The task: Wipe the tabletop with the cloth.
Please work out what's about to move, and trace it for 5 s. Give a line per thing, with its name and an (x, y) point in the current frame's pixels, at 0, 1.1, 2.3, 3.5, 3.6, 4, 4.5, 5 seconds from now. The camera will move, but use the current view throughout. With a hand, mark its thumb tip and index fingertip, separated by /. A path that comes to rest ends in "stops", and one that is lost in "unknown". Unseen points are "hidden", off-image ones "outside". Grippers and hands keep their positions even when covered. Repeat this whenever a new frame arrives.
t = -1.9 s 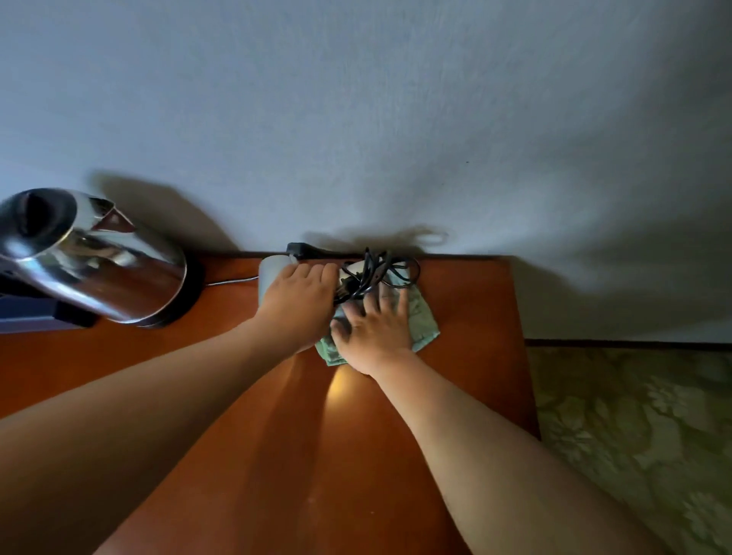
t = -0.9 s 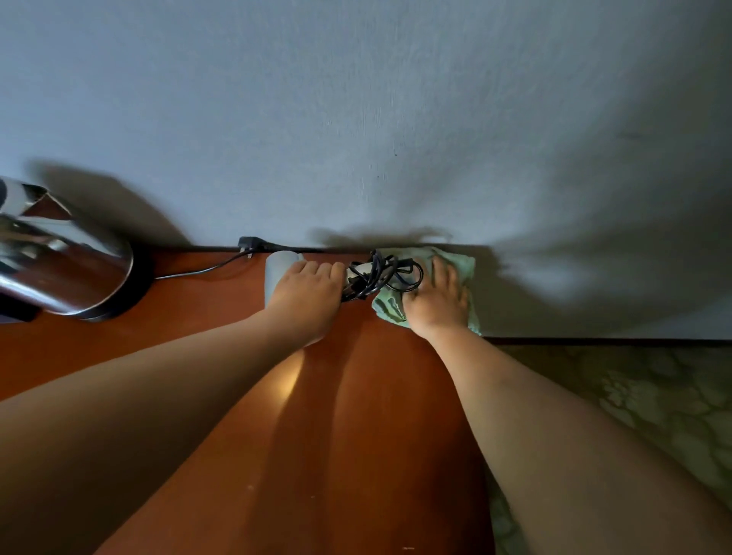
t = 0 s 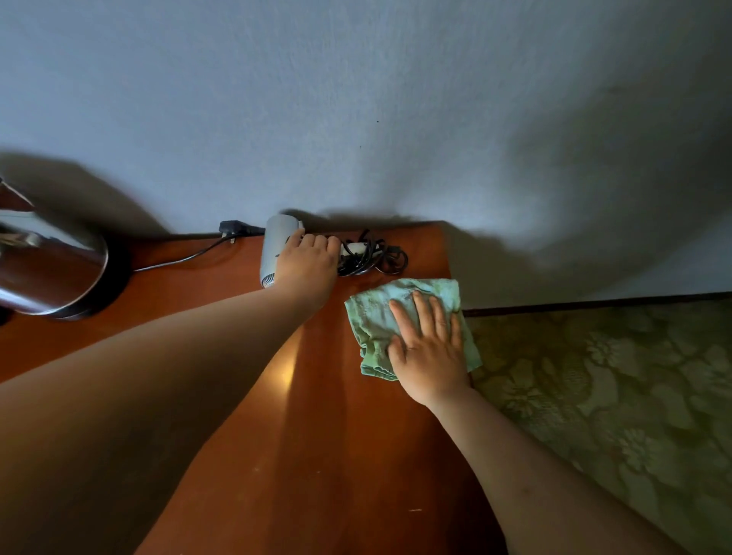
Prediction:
light green cloth: (409, 328) (429, 367) (427, 352) outside outside (437, 443) (426, 369) (427, 418)
left hand: (321, 262)/(327, 240) (418, 373)/(398, 333) (410, 357)/(398, 317) outside outside (412, 449)/(398, 402) (407, 372)/(389, 332) (405, 424)/(388, 379)
right hand: (398, 338)/(395, 300) (412, 376)/(412, 332) (412, 357)/(413, 315) outside outside/(439, 550) (422, 449)/(417, 400) (416, 373)/(406, 334) (410, 422)/(408, 378)

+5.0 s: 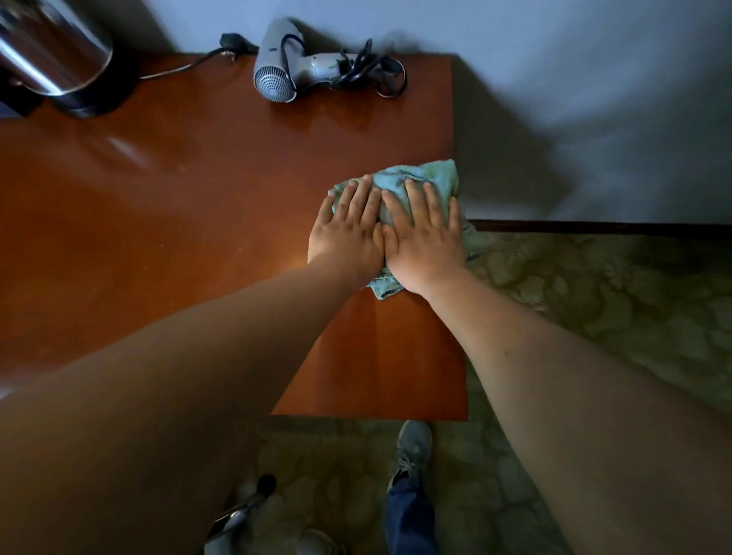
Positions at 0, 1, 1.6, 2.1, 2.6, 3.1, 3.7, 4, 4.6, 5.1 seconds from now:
light green cloth: (404, 224) (328, 294) (312, 176) (317, 203) (296, 321) (273, 357) (242, 218) (235, 197) (239, 233) (222, 343)
left hand: (380, 221)/(371, 185) (297, 290)/(287, 245) (283, 180)/(266, 148) (286, 206)/(269, 174) (262, 324)/(250, 280) (244, 356)/(228, 309) (210, 227)/(184, 195) (204, 206)/(178, 179) (207, 240)/(187, 209) (191, 349)/(174, 304)
right hand: (386, 222)/(390, 186) (304, 292)/(309, 249) (290, 181)/(286, 148) (292, 205)/(291, 171) (266, 325)/(271, 280) (245, 362)/(261, 311) (221, 230)/(219, 203) (216, 207)/(210, 183) (213, 241)/(208, 206) (192, 353)/(198, 303)

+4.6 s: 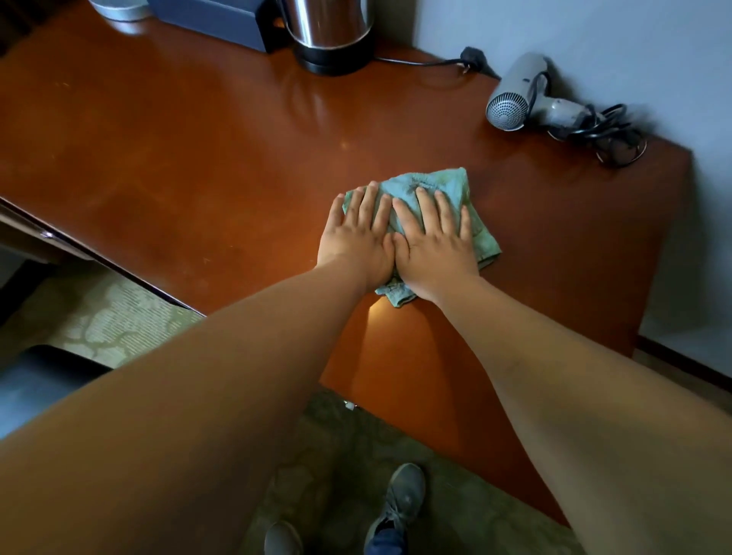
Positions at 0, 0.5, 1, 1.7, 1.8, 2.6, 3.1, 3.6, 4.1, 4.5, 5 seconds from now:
light green cloth: (419, 232) (371, 329) (354, 346) (363, 220) (361, 203) (353, 126) (349, 139) (328, 229) (308, 324) (312, 319) (287, 232)
left hand: (392, 227)/(381, 190) (344, 321)/(342, 272) (327, 341)/(324, 289) (332, 217)/(320, 181) (332, 199)/(319, 163) (328, 123)/(313, 96) (323, 136)/(312, 106) (299, 229)/(284, 194) (279, 328)/(256, 286) (277, 321)/(255, 280) (255, 233)/(236, 199)
right hand: (397, 230)/(401, 196) (347, 326)/(363, 281) (332, 348)/(350, 305) (336, 218)/(339, 184) (339, 203)/(338, 170) (334, 121)/(331, 104) (334, 138)/(333, 112) (308, 231)/(308, 196) (285, 327)/(286, 284) (287, 327)/(290, 291) (265, 236)/(260, 202)

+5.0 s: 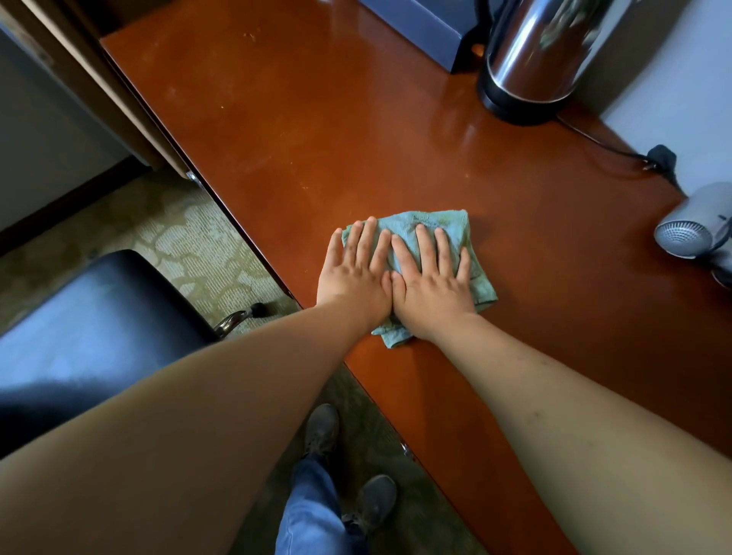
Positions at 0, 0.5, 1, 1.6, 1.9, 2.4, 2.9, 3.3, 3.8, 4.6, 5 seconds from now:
light green cloth: (416, 272) (427, 147) (431, 136) (389, 235) (361, 293) (353, 311) (345, 246) (341, 158) (340, 69) (329, 143) (314, 232)
left hand: (389, 263)/(381, 222) (401, 138)/(392, 106) (403, 128)/(395, 97) (363, 228)/(358, 190) (334, 289)/(325, 246) (323, 306)/(313, 262) (315, 242)/(301, 204) (311, 153)/(299, 120) (313, 63)/(304, 36) (301, 143)/(289, 111) (288, 233)/(267, 196)
right hand: (395, 269)/(400, 231) (408, 143)/(411, 116) (411, 133)/(412, 104) (367, 231)/(376, 197) (339, 292)/(347, 252) (328, 314)/(335, 271) (323, 244)/(323, 208) (321, 154)/(320, 127) (322, 65)/(321, 42) (310, 145)/(309, 115) (295, 234)/(291, 196)

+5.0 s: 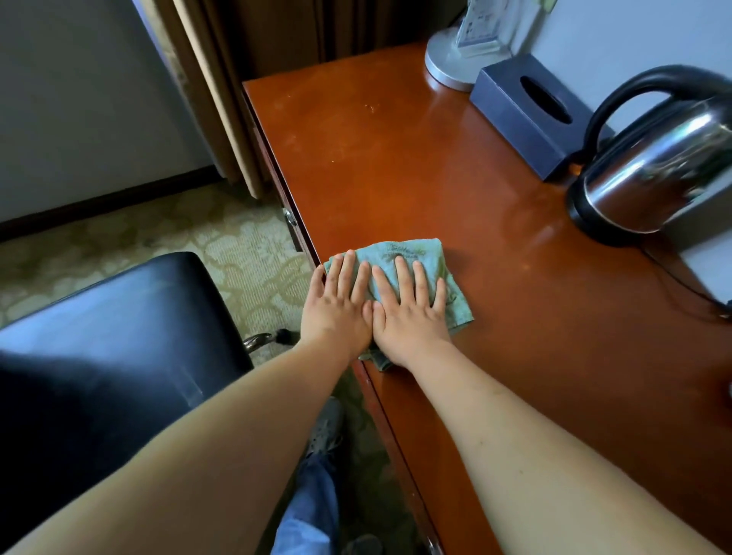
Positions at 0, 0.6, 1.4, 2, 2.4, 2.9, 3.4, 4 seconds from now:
light green cloth: (393, 299) (389, 315) (375, 160) (369, 175) (362, 247) (369, 282) (353, 222) (325, 115)
left hand: (370, 294)/(359, 255) (361, 313)/(347, 272) (351, 157)/(340, 129) (346, 175)/(336, 145) (339, 249)/(325, 214) (342, 283)/(323, 246) (328, 225)/(308, 193) (303, 115)/(288, 91)
right hand: (377, 296)/(380, 259) (368, 314)/(367, 275) (357, 159)/(357, 136) (353, 176)/(355, 151) (345, 250)/(346, 218) (347, 285)/(347, 249) (334, 225)/(329, 196) (307, 117)/(305, 97)

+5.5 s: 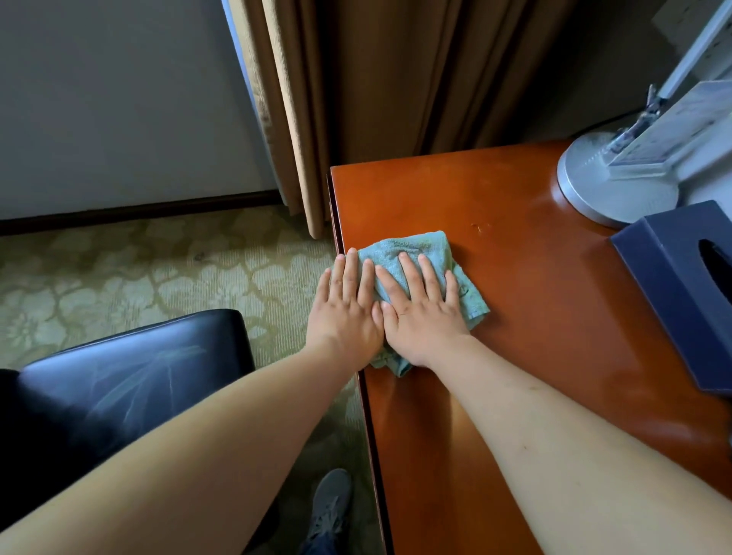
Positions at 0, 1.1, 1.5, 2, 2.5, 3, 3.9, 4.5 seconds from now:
light green cloth: (408, 296) (397, 183) (399, 249) (449, 366) (487, 274) (492, 183) (483, 179) (441, 297)
left hand: (378, 297)/(362, 254) (371, 182)/(360, 150) (371, 253)/(358, 214) (428, 362)/(411, 313) (466, 266)/(454, 227) (475, 180)/(461, 148) (460, 177)/(450, 147) (418, 297)/(404, 255)
right hand: (383, 296)/(383, 259) (376, 182)/(379, 155) (377, 252)/(379, 218) (437, 367)/(437, 323) (474, 271)/(474, 237) (480, 182)/(480, 156) (466, 179)/(469, 153) (423, 299)/(429, 263)

